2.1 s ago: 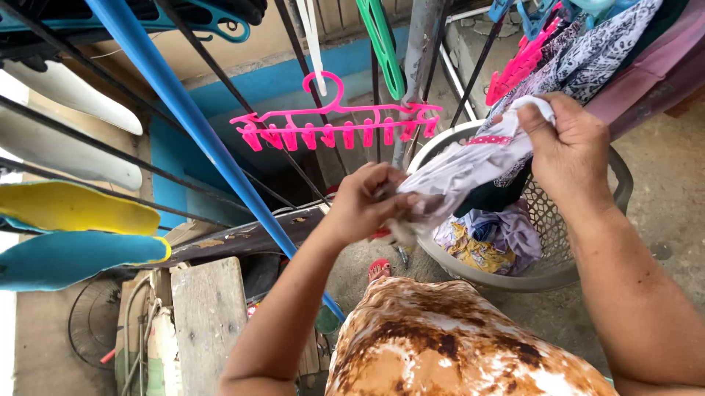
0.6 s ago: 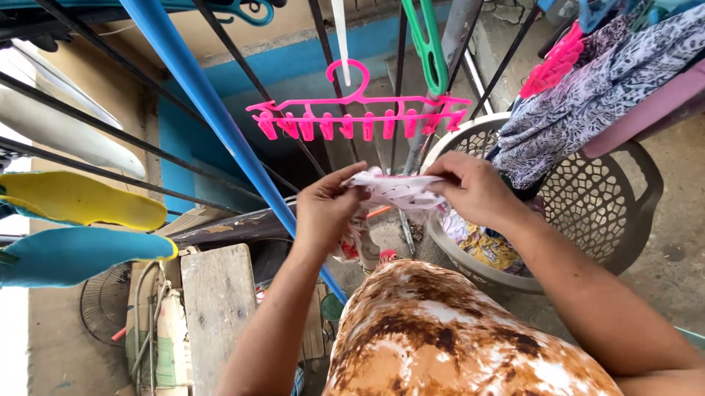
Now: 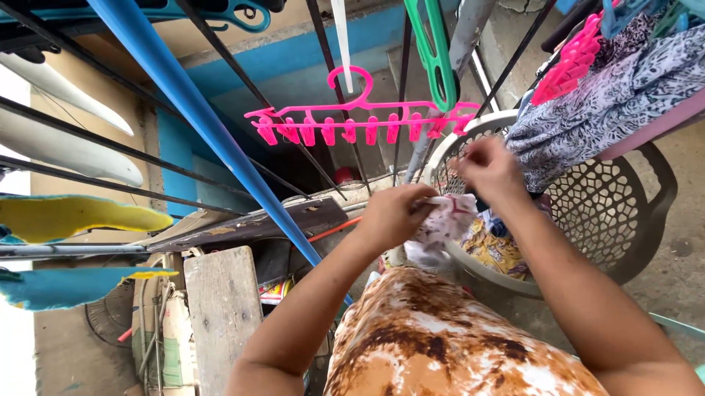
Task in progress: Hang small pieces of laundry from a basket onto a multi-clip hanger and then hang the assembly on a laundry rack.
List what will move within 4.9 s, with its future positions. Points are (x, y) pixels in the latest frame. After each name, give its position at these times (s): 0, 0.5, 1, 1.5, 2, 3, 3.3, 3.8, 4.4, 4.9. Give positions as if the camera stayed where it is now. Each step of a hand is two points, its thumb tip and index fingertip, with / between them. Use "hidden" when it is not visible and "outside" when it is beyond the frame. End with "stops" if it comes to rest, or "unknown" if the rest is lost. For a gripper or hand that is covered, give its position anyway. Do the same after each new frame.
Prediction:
pink multi-clip hanger: (361, 119) (363, 130) (360, 137) (349, 133) (339, 127) (298, 120) stops
white underwear with pink print: (446, 222) (427, 210) (425, 208) (429, 196) (384, 154) stops
white underwear with black trim: hidden hidden hidden hidden (389, 202) (405, 200) (403, 217) (386, 203) (386, 213) (398, 199)
left hand: (435, 207)/(434, 196) (437, 188)/(431, 186) (433, 174)/(426, 171) (435, 160)/(430, 154) (383, 169)/(384, 156) (373, 202)/(361, 192) (387, 220)/(413, 184) (368, 187)/(374, 175) (358, 205)/(364, 183) (374, 193)/(370, 192)
right hand: (453, 162)/(465, 152) (475, 143)/(464, 132) (466, 149)/(465, 144) (442, 164)/(436, 153) (436, 156)/(435, 148) (452, 195)/(448, 189) (444, 204)/(436, 198) (407, 198)/(406, 185) (388, 197)/(391, 194) (413, 170)/(424, 167)

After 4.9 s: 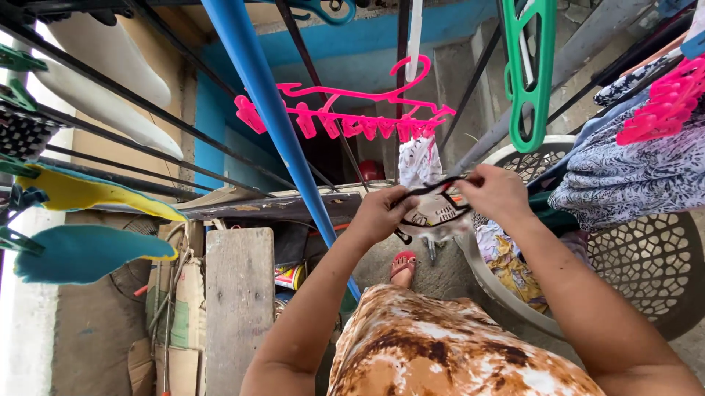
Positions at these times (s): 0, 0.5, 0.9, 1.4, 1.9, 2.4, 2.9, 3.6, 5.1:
pink multi-clip hanger: (348, 112) (347, 115) (351, 146) (343, 147) (346, 142) (374, 91) stops
white underwear with black trim: (434, 209) (411, 203) (411, 189) (417, 194) (415, 186) (430, 147) stops
yellow patterned underwear: (520, 279) (520, 279) (520, 279) (520, 279) (520, 279) (520, 279) (520, 279) (521, 282) (620, 267)
grey plastic laundry basket: (584, 240) (584, 240) (584, 240) (584, 240) (584, 240) (584, 240) (599, 238) (602, 256) (612, 239)
left hand: (415, 202)/(410, 200) (407, 177)/(403, 177) (403, 174)/(406, 175) (406, 178)/(409, 170) (402, 166)/(397, 156) (466, 217)/(469, 211) (522, 277)/(523, 265) (503, 284)/(499, 279) (622, 286)/(641, 224)
right hand: (459, 184)/(472, 182) (427, 147)/(411, 118) (419, 162)/(411, 144) (417, 160)/(411, 150) (422, 163)/(414, 135) (494, 268)/(495, 259) (590, 325)/(609, 331) (601, 301)/(596, 299) (654, 218)/(629, 213)

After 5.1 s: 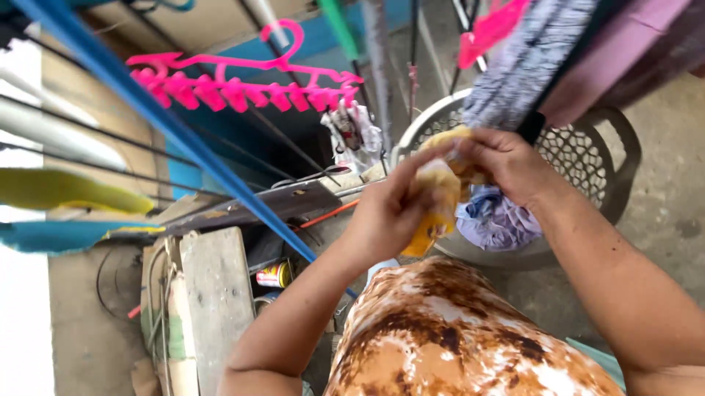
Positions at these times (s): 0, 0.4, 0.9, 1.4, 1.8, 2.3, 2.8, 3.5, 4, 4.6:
pink multi-clip hanger: (245, 82) (245, 82) (245, 82) (245, 82) (245, 82) (245, 82) (245, 82) (269, 105) (266, 109) (250, 102)
yellow patterned underwear: (441, 189) (372, 173) (355, 177) (313, 173) (340, 180) (350, 194) (327, 178) (338, 168) (338, 156) (334, 139)
left hand: (430, 202)/(438, 148) (350, 134)/(352, 114) (323, 171)/(327, 154) (299, 151)/(335, 154) (299, 186)/(306, 163) (313, 190)/(319, 188) (323, 154)/(327, 155) (325, 145)/(325, 147) (319, 135)/(320, 134) (348, 170)/(332, 161)
right hand: (464, 143)/(450, 144) (387, 200)/(390, 161) (355, 127)/(351, 121) (304, 172)/(310, 150) (318, 148)/(313, 151) (386, 158)/(370, 152) (324, 125)/(318, 82) (321, 118)/(318, 112) (322, 126)/(315, 119) (379, 161)/(370, 145)

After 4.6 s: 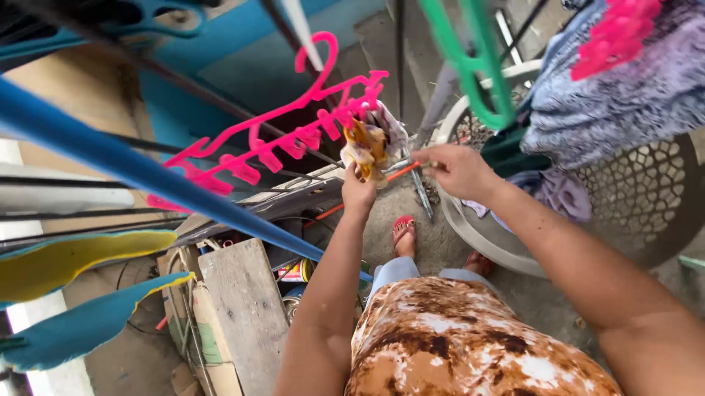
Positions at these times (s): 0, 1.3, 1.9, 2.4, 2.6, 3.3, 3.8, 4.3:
blue and white striped underwear: (518, 187) (518, 187) (513, 186) (591, 196) (581, 211) (538, 210) (414, 229) (399, 214)
grey plastic laundry basket: (567, 174) (604, 180) (604, 166) (563, 163) (569, 168) stops
left hand: (375, 171)/(355, 161) (534, 164)/(537, 128) (521, 212)/(505, 199) (591, 197)/(599, 201) (606, 175)/(624, 171) (532, 241)/(527, 201) (362, 218)/(355, 208) (339, 224)/(344, 205)
right hand: (426, 172)/(413, 153) (651, 252)/(665, 259) (640, 235)/(644, 230) (628, 221)/(621, 198) (599, 219)/(589, 203) (549, 153)/(533, 163) (444, 248)/(436, 200) (413, 201)/(402, 165)

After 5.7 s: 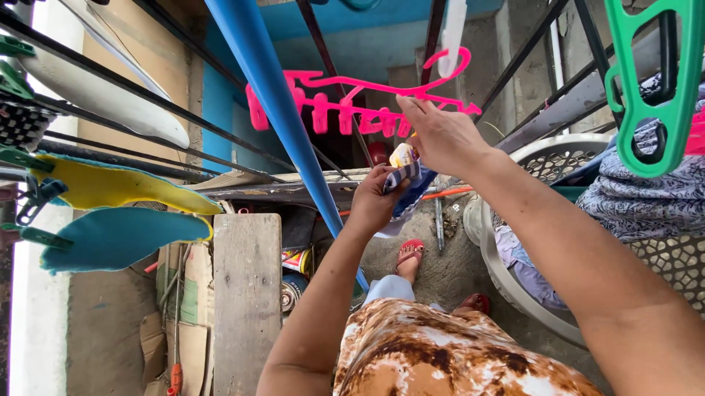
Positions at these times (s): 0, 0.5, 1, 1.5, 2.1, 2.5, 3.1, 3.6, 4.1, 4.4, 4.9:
pink multi-clip hanger: (358, 108) (363, 140) (360, 144) (360, 146) (362, 103) stops
blue and white striped underwear: (405, 192) (406, 175) (416, 186) (409, 189) (422, 155) stops
pink and pale blue printed underwear: hidden hidden hidden hidden hidden (541, 242) (541, 242) (543, 242) (656, 284) (644, 294) (528, 274)
grey plastic laundry basket: (593, 242) (593, 242) (593, 242) (593, 242) (593, 242) (601, 245) (610, 263) (611, 254) (605, 242) stops
left hand: (409, 184)/(407, 176) (397, 164)/(397, 160) (402, 168)/(402, 163) (398, 169)/(392, 158) (486, 245)/(499, 210) (541, 284)/(548, 269) (535, 281)/(548, 279) (548, 250)/(556, 250) (663, 292)/(690, 284) (676, 307)/outside (467, 300)/(496, 283)
right hand: (414, 143)/(403, 96) (409, 153)/(401, 132) (413, 157)/(410, 137) (414, 161)/(398, 126) (556, 252)/(551, 239) (616, 328)/(625, 339) (617, 340)/(631, 353) (618, 333)/(632, 345) (645, 300)/(682, 267) (642, 299)/(654, 275) (580, 233)/(587, 229)

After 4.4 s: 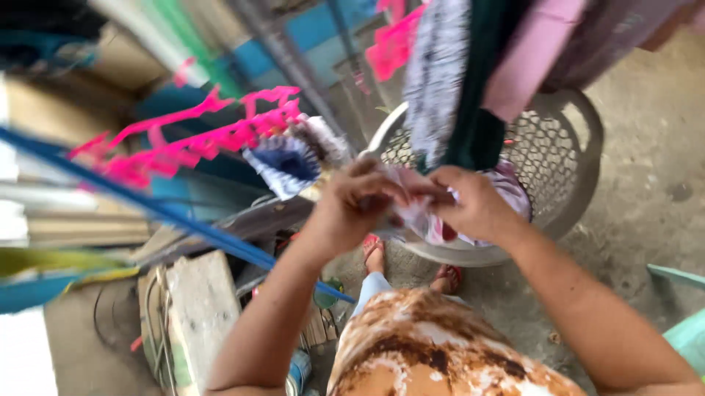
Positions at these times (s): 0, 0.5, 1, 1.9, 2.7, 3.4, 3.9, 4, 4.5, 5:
pink multi-clip hanger: (193, 134) (193, 134) (193, 134) (213, 157) (219, 157) (211, 128) stops
pink and pale blue printed underwear: (410, 204) (275, 218) (271, 225) (263, 189) (266, 184) (256, 161) stops
left hand: (393, 203)/(401, 200) (212, 252)/(204, 229) (243, 235)/(221, 205) (239, 183)/(245, 179) (243, 171)/(239, 168) (311, 219)/(295, 202) (454, 225)/(460, 210) (457, 235)/(464, 221) (456, 232)/(477, 214) (464, 196)/(469, 195)
right hand: (429, 209)/(426, 186) (297, 174)/(299, 170) (283, 172)/(283, 168) (240, 161)/(211, 150) (230, 163)/(226, 155) (338, 195)/(327, 184) (511, 215)/(511, 214) (515, 218)/(513, 215) (517, 209)/(513, 199) (507, 201)/(506, 197)

